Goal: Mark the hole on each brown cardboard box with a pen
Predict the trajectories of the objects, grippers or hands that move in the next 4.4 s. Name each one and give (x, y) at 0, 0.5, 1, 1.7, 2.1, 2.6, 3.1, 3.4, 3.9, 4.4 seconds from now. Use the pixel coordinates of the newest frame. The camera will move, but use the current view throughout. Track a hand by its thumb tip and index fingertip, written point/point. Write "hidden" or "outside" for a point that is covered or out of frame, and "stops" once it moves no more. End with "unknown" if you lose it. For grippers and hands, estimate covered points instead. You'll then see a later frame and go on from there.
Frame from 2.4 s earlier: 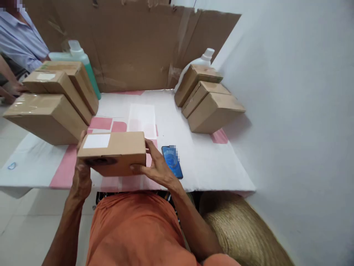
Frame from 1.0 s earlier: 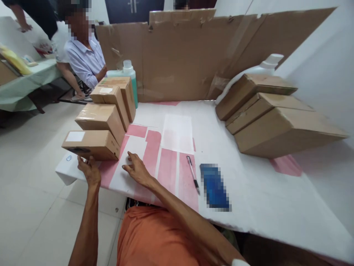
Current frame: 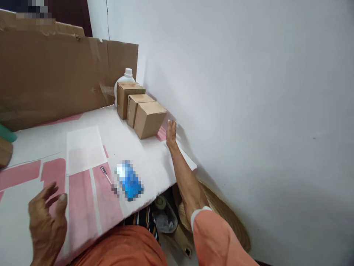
brown cardboard box with blackened corner hole: (149, 120) (140, 123) (117, 125) (46, 189) (45, 212) (52, 209) (66, 200) (70, 200) (54, 216) (73, 218)
right hand: (169, 118)/(170, 118) (160, 127)/(153, 128) (130, 138)/(130, 132) (74, 198)/(78, 187) (80, 200)/(85, 196) (92, 192)/(79, 196) (81, 223)/(80, 214) (92, 213)/(84, 206) (92, 215)/(82, 207) (97, 204)/(86, 206)

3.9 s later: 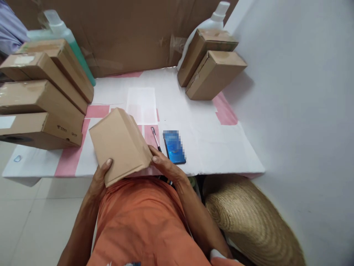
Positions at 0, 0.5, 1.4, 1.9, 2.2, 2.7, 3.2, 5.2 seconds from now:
brown cardboard box with blackened corner hole: (120, 146) (131, 154) (132, 159) (129, 163) (131, 165) (132, 166) (130, 166) (133, 143)
left hand: (110, 158)/(115, 155) (115, 166)/(107, 147) (118, 162)/(111, 146) (116, 160)/(102, 137) (118, 160)/(105, 136) (117, 161)/(102, 130) (103, 162)/(101, 131) (94, 152)/(111, 148)
right hand: (151, 158)/(138, 149) (153, 152)/(141, 150) (152, 154)/(143, 158) (149, 159)/(139, 160) (150, 154)/(140, 159) (150, 156)/(140, 153) (146, 164)/(144, 146) (148, 158)/(140, 154)

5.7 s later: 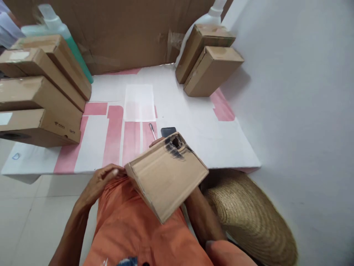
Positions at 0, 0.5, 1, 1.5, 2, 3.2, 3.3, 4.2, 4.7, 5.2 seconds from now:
brown cardboard box with blackened corner hole: (131, 161) (132, 195) (123, 171) (136, 188) (129, 183) (99, 183) (100, 183) (128, 176) (133, 184) (132, 178)
clear pen with black grip: (153, 132) (153, 132) (153, 132) (153, 132) (153, 132) (153, 132) (153, 132) (185, 119) (169, 151) (182, 140)
left hand: (118, 171)/(123, 171) (127, 158)/(138, 140) (106, 145)/(106, 140) (111, 154)/(111, 145) (113, 145)/(111, 142) (78, 156)/(74, 154) (79, 156)/(75, 154) (105, 143)/(109, 143) (119, 171)/(116, 141) (114, 166)/(112, 139)

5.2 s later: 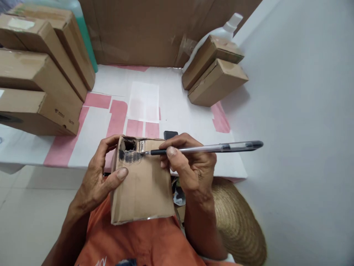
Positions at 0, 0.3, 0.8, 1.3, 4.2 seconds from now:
brown cardboard box with blackened corner hole: (143, 181) (138, 178) (127, 175) (125, 173) (126, 187)
clear pen with black grip: (204, 149) (228, 137) (152, 139) (150, 143) (150, 143)
black smartphone: (171, 136) (171, 136) (171, 136) (175, 144) (178, 170)
left hand: (125, 167)/(123, 137) (119, 163)/(117, 136) (114, 154)/(109, 135) (105, 154)/(102, 134) (123, 159)/(123, 138)
right hand: (165, 147)/(159, 152) (205, 124)/(196, 127) (149, 145)/(152, 142) (164, 151)/(178, 147) (188, 157)/(160, 159)

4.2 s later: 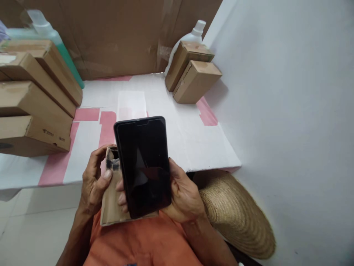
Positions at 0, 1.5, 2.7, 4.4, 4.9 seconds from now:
brown cardboard box with blackened corner hole: (115, 194) (123, 181) (118, 171) (5, 169) hidden
black smartphone: (144, 167) (167, 149) stops
left hand: (110, 167)/(109, 147) (101, 168)/(100, 147) (99, 163)/(86, 141) outside unknown
right hand: (162, 155)/(139, 161) (167, 148)/(169, 154) (120, 178)/(118, 130) (46, 177)/(50, 151) (204, 127)/(205, 123)

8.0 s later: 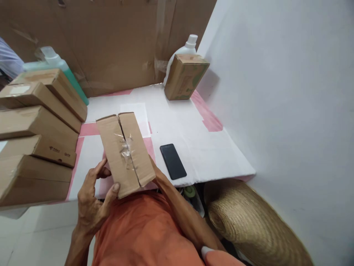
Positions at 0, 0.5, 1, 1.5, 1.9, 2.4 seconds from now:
small taped brown cardboard box with hole: (126, 154) (103, 165) (93, 158) (93, 158) (113, 170) (121, 178)
left hand: (115, 180)/(104, 158) (89, 191)/(88, 153) (66, 170)/(71, 153) (65, 164)/(76, 159) (90, 170)/(84, 155) (95, 174)/(100, 166)
right hand: (134, 153)/(130, 162) (137, 151)/(120, 163) (119, 182)/(119, 144) (106, 181)/(117, 162) (125, 157)/(130, 147) (136, 154)/(139, 135)

